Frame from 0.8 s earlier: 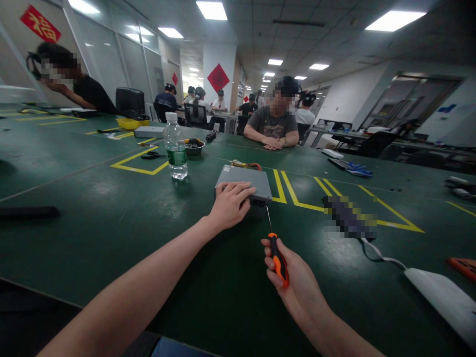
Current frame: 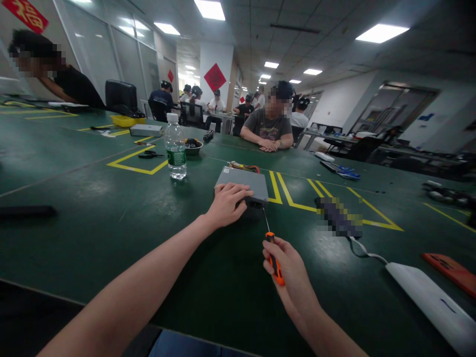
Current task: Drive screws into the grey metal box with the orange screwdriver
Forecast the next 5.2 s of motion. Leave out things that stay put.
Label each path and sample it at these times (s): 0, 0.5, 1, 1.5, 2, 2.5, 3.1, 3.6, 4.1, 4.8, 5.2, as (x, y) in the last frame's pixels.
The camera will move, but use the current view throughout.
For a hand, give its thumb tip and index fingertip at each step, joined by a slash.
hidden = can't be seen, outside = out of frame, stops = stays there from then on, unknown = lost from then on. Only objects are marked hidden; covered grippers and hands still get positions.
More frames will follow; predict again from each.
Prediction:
orange and black screwdriver: (272, 247) (274, 243) (269, 247) (269, 246) (266, 246) (256, 242) (247, 242) stops
right hand: (262, 240)/(269, 238) (271, 250)/(267, 239) (262, 266)/(256, 257) (262, 276)/(256, 248) (261, 280)/(256, 251) (255, 274)/(244, 253) (239, 281)/(239, 258) (236, 274)/(231, 255) (236, 274)/(231, 255) (233, 277)/(238, 256) (234, 275)/(236, 259)

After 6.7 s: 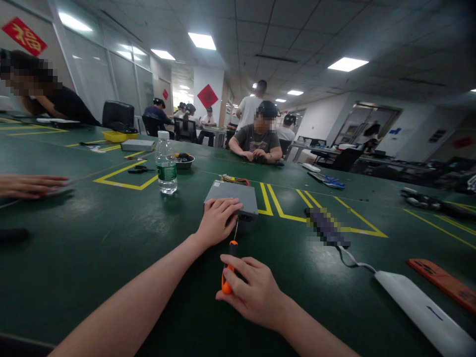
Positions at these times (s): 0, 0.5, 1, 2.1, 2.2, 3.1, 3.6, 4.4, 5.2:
orange and black screwdriver: (232, 256) (233, 256) (231, 256) (233, 256) (232, 256) (231, 256) (234, 256) (257, 257) (262, 255)
right hand: (219, 298)/(222, 276) (221, 293)/(225, 276) (220, 294)/(223, 276) (221, 294)/(227, 276) (221, 298)/(222, 270) (219, 297)/(223, 276) (224, 294)/(228, 274) (254, 290)/(252, 274) (265, 282)/(258, 268)

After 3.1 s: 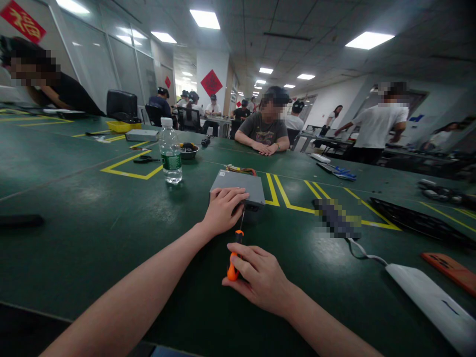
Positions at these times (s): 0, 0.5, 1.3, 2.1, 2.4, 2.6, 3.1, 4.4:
orange and black screwdriver: (238, 245) (241, 245) (265, 247) (270, 245) (270, 245) (270, 245) (268, 250) (272, 249)
right hand: (226, 284)/(230, 264) (231, 281)/(235, 262) (261, 278)/(260, 263) (273, 271)/(266, 258) (273, 269)/(266, 257) (273, 270)/(266, 258) (269, 275)/(258, 266) (268, 255)/(266, 254)

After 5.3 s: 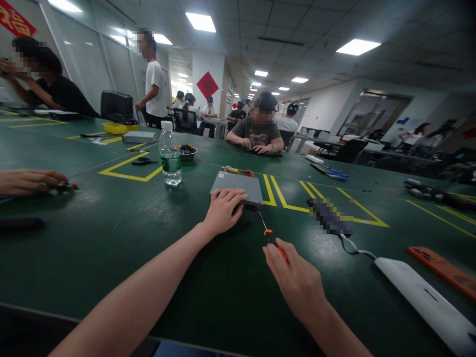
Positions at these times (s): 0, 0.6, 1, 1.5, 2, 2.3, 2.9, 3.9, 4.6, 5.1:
orange and black screwdriver: (272, 243) (274, 243) (271, 242) (272, 243) (272, 242) (270, 243) (269, 243) (259, 239) (252, 244) (250, 242)
right hand: (270, 254)/(266, 249) (270, 252)/(269, 247) (273, 255)/(268, 250) (272, 255)/(266, 248) (272, 255)/(267, 250) (270, 256)/(266, 251) (270, 255)/(265, 250) (259, 254)/(252, 250) (252, 266)/(243, 255) (249, 270)/(241, 250)

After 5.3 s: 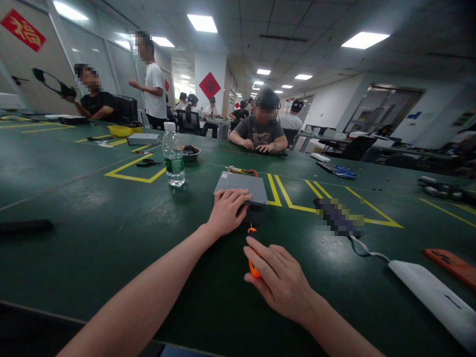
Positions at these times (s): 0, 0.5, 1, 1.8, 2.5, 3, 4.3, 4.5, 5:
right hand: (249, 273)/(245, 252) (252, 275)/(242, 255) (253, 277)/(242, 257) (249, 277)/(245, 264) (251, 283)/(245, 258) (248, 281)/(242, 258) (247, 280)/(247, 264) (248, 277)/(242, 257) (254, 281)/(248, 258)

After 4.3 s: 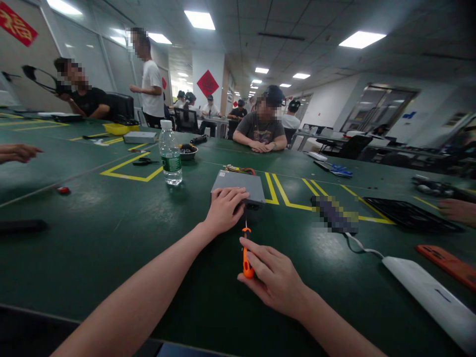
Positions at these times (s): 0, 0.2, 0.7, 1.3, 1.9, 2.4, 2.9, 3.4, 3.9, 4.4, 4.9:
orange and black screwdriver: (247, 243) (247, 242) (250, 244) (249, 244) (250, 244) (267, 248) (271, 246) (269, 245) (275, 247) (274, 244) (275, 243)
right hand: (243, 277)/(243, 262) (245, 274)/(239, 255) (251, 278)/(244, 255) (244, 279)/(244, 258) (244, 278)/(246, 259) (265, 277)/(259, 259) (270, 272)/(262, 256) (270, 274)/(261, 250) (281, 265)/(272, 261) (279, 261)/(267, 255) (277, 259)/(269, 258)

